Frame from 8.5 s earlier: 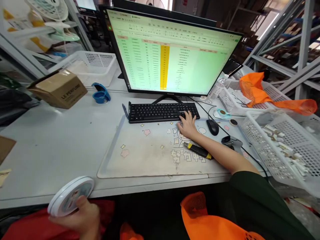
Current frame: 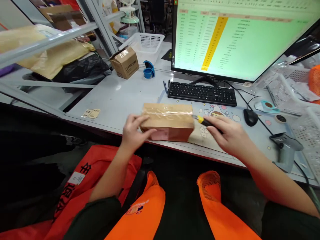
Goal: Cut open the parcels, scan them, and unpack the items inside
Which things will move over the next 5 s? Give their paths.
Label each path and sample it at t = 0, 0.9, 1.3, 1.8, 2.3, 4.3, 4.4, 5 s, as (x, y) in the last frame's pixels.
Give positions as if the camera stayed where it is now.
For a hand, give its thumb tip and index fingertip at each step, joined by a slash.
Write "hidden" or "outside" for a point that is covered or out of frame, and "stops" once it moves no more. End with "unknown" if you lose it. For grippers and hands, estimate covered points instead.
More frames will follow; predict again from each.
long taped cardboard box: (168, 121) (183, 121) (184, 121) (186, 121) (187, 123) (185, 121) (185, 119) (190, 130)
black and yellow utility knife: (207, 123) (230, 116) (191, 128) (223, 117) (196, 128) (239, 134) stops
left hand: (154, 128)/(148, 115) (180, 140)/(173, 133) (184, 141)/(179, 135) (183, 141)/(178, 136) (185, 143)/(179, 138) unknown
right hand: (207, 127)/(202, 118) (231, 122)/(229, 116) (197, 132)/(197, 126) (229, 120)/(228, 116) (198, 135)/(196, 126) (195, 144)/(203, 136) (195, 139)/(200, 129) (206, 155)/(209, 148)

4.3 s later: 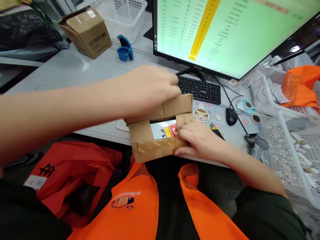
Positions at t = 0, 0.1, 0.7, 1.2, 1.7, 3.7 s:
long taped cardboard box: (160, 130) (160, 128) (164, 145) (157, 138) (160, 131) (166, 131)
white and pale blue packet with red label: (165, 129) (165, 129) (165, 129) (165, 129) (170, 129) (250, 153)
right hand: (173, 155)/(182, 144) (172, 148)/(180, 136) (182, 170)/(187, 159) (199, 126)/(204, 120) (200, 133)/(205, 129) unknown

